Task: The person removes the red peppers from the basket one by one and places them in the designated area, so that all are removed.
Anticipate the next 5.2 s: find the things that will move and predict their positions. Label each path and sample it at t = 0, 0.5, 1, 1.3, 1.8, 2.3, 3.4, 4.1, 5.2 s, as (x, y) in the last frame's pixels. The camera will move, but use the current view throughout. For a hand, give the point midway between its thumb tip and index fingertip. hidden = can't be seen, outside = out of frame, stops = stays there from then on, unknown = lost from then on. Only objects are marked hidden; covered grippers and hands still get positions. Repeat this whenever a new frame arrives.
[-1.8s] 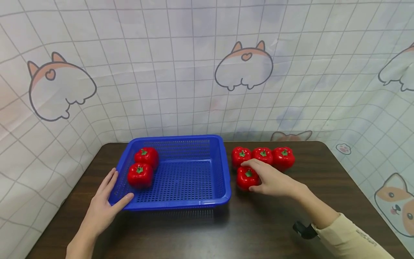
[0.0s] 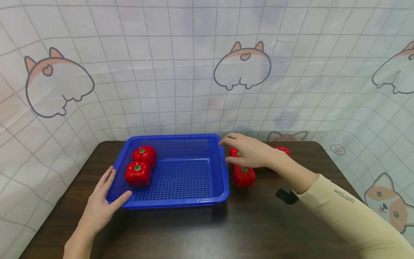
red bell pepper: (138, 174) (138, 174) (138, 174) (138, 174) (138, 174) (138, 176) (146, 179) (160, 180) (193, 158)
right hand: (222, 152) (200, 143) (178, 145) (166, 156) (152, 168) (144, 176) (145, 179) (157, 179) (192, 157)

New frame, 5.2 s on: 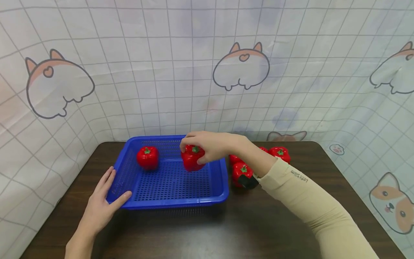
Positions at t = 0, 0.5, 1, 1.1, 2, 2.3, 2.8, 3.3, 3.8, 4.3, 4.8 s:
red bell pepper: (193, 158) (214, 151) (237, 147) (241, 147) (268, 165) (267, 171) (268, 176) (266, 176) (264, 175) stops
right hand: (192, 157) (211, 151) (236, 147) (239, 147) (263, 165) (263, 171) (263, 176) (261, 176) (260, 175) (260, 170) (255, 158)

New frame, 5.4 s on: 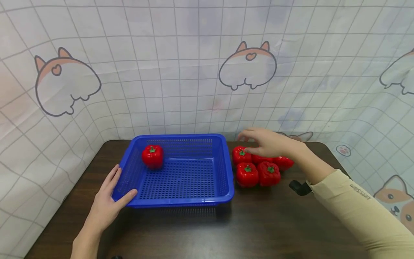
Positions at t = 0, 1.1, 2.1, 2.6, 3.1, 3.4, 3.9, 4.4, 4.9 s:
red bell pepper: (153, 157) (153, 157) (152, 158) (152, 160) (157, 162) (160, 164) (172, 166) (185, 162) (197, 158)
right hand: (239, 146) (184, 142) (155, 156) (151, 160) (156, 161) (158, 163) (168, 164) (181, 162) (194, 160)

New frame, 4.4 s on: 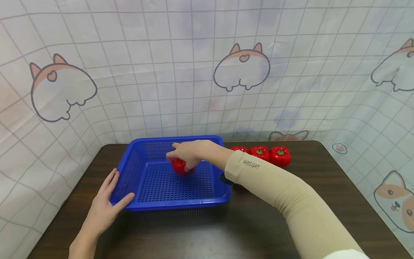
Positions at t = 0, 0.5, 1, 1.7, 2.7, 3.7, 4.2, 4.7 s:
red bell pepper: (182, 164) (194, 160) (208, 155) (238, 149) (277, 153) (295, 172) (290, 176) (287, 173)
right hand: (178, 164) (191, 161) (204, 157) (232, 149) (269, 150) (287, 170) (282, 175) (280, 173)

